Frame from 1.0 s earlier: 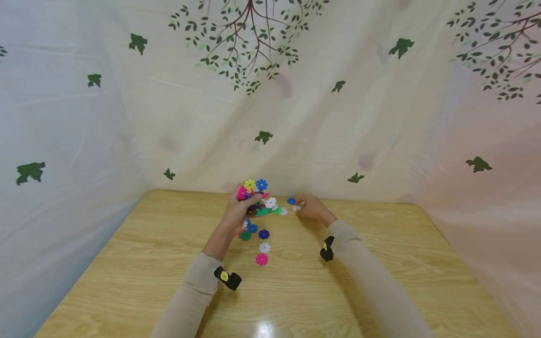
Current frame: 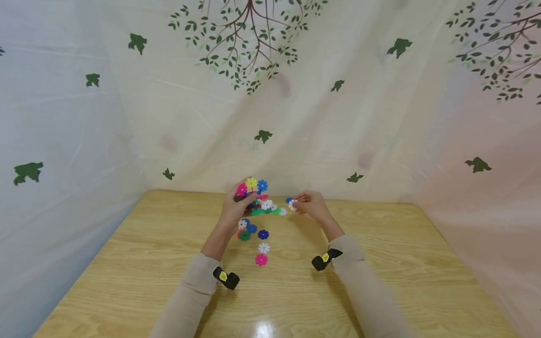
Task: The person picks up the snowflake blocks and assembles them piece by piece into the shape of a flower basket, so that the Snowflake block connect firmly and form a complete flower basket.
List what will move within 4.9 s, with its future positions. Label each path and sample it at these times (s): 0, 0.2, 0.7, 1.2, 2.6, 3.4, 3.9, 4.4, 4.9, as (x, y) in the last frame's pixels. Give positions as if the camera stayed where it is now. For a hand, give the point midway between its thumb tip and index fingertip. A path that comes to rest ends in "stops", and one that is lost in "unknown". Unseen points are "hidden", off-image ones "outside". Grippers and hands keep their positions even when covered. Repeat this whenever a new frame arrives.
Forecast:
multicolored snowflake block assembly: (252, 194) (252, 195) (258, 196) (260, 197) (260, 201) (260, 196) (260, 198) (264, 192) (260, 195)
white snowflake block: (293, 205) (283, 194) (276, 195) (275, 196) (275, 200) (274, 195) (274, 197) hidden hidden
left hand: (254, 185) (255, 186) (263, 186) (263, 188) (265, 194) (264, 189) (265, 190) (265, 185) (260, 186)
right hand: (294, 202) (286, 190) (278, 191) (276, 194) (277, 198) (275, 193) (274, 195) stops

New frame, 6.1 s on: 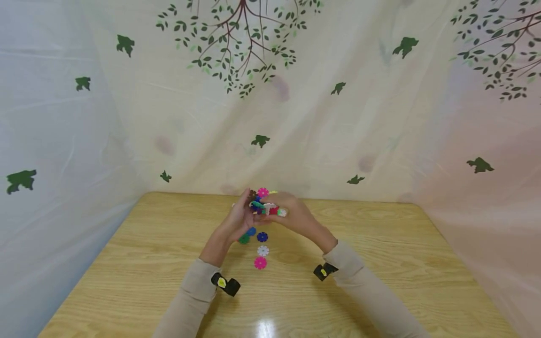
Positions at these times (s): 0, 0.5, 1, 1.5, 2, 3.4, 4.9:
multicolored snowflake block assembly: (265, 203) (269, 195) (262, 201) (256, 199) (249, 197) (256, 206) (260, 207)
pink snowflake block: (260, 263) (260, 263) (260, 263) (260, 263) (260, 263) (278, 206) (276, 201)
left hand: (255, 194) (262, 190) (261, 194) (256, 190) (249, 188) (258, 198) (265, 201)
right hand: (265, 210) (276, 192) (273, 197) (270, 211) (259, 257) (279, 203) (278, 198)

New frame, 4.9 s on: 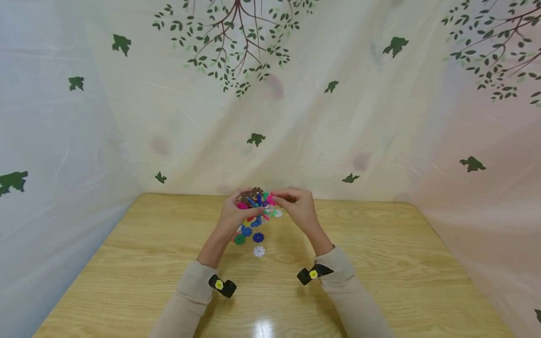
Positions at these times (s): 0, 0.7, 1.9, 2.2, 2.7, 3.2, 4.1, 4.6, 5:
multicolored snowflake block assembly: (255, 206) (260, 212) (255, 210) (250, 206) (246, 202) (244, 201) (246, 202) stops
pink snowflake block: (271, 199) (275, 200) (262, 195) (256, 189) (250, 187) (249, 186) (251, 187) (253, 190) (255, 191)
white snowflake block: (259, 252) (259, 252) (259, 252) (259, 252) (258, 249) (266, 252) (270, 190) (265, 194) (265, 195)
left hand: (260, 199) (265, 206) (261, 204) (255, 199) (249, 194) (248, 190) (250, 191) stops
right hand: (273, 196) (275, 196) (278, 189) (272, 218) (257, 250) (265, 252) (271, 188) (267, 192) (267, 192)

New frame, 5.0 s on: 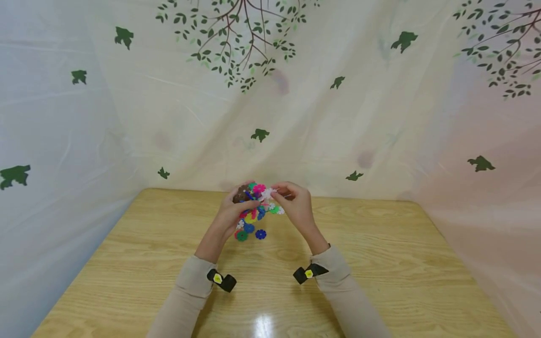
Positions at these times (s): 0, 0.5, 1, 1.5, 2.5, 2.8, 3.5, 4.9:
multicolored snowflake block assembly: (252, 203) (252, 202) (254, 203) (260, 204) (261, 214) (255, 206) (250, 199) (250, 198)
pink snowflake block: (260, 189) (259, 188) (262, 188) (267, 187) (261, 199) (251, 193) (242, 188) (243, 187)
white snowflake block: (270, 193) (269, 192) (269, 194) (274, 193) (269, 200) (263, 192) (253, 184) (253, 183)
dark blue snowflake block: (260, 234) (260, 234) (260, 234) (260, 234) (260, 234) (260, 234) (261, 233) (282, 202)
left hand: (257, 191) (257, 190) (260, 192) (264, 198) (268, 201) (260, 193) (251, 188) (253, 187)
right hand: (272, 190) (272, 188) (271, 190) (276, 189) (270, 194) (275, 190) (262, 233) (282, 200)

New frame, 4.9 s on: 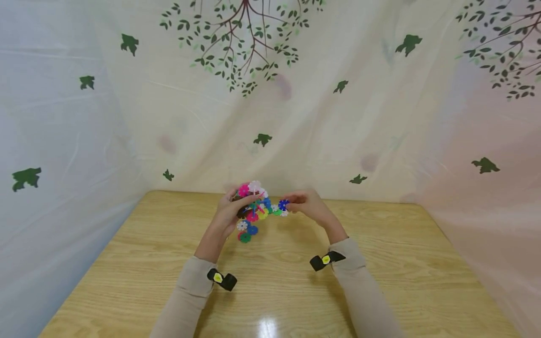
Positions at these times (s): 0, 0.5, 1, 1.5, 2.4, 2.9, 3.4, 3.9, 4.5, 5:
multicolored snowflake block assembly: (253, 201) (255, 203) (256, 204) (256, 207) (261, 210) (262, 214) (260, 209) (255, 206) stops
pink snowflake block: (245, 190) (248, 193) (249, 195) (250, 201) hidden hidden hidden hidden hidden hidden
white snowflake block: (255, 186) (257, 189) (260, 191) (257, 194) (259, 197) (256, 203) (248, 198) (242, 196) stops
dark blue snowflake block: (284, 205) (275, 192) (273, 193) (270, 195) (270, 196) (265, 202) (257, 192) (249, 191) stops
left hand: (255, 190) (257, 191) (259, 194) (261, 197) (265, 199) (267, 200) (259, 196) (255, 194) (253, 190) (253, 189)
right hand: (284, 203) (277, 189) (275, 190) (272, 193) (271, 194) (265, 198) (280, 184) (283, 202) (278, 213) (284, 212)

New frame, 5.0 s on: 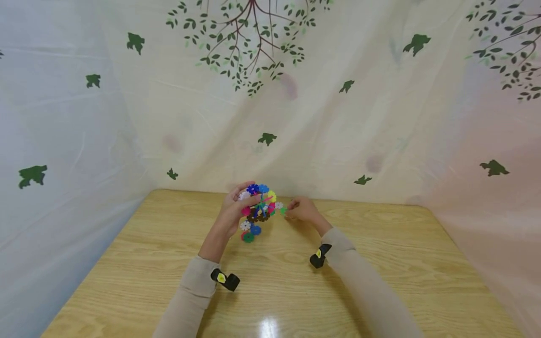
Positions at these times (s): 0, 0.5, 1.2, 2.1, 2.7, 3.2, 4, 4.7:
multicolored snowflake block assembly: (258, 203) (261, 206) (264, 209) (262, 209) (273, 213) (269, 220) (253, 205) (254, 204)
dark blue snowflake block: (253, 189) (256, 192) (261, 197) (262, 196) (265, 198) (259, 209) (238, 199) (239, 197)
light green snowflake block: (284, 210) (285, 192) (275, 194) (272, 194) (275, 195) (266, 205) (246, 191) (246, 191)
left hand: (258, 190) (260, 194) (266, 198) (266, 196) (267, 200) (273, 207) (252, 194) (254, 194)
right hand: (288, 212) (286, 189) (277, 193) (276, 195) (278, 193) (270, 198) (286, 213) (289, 215)

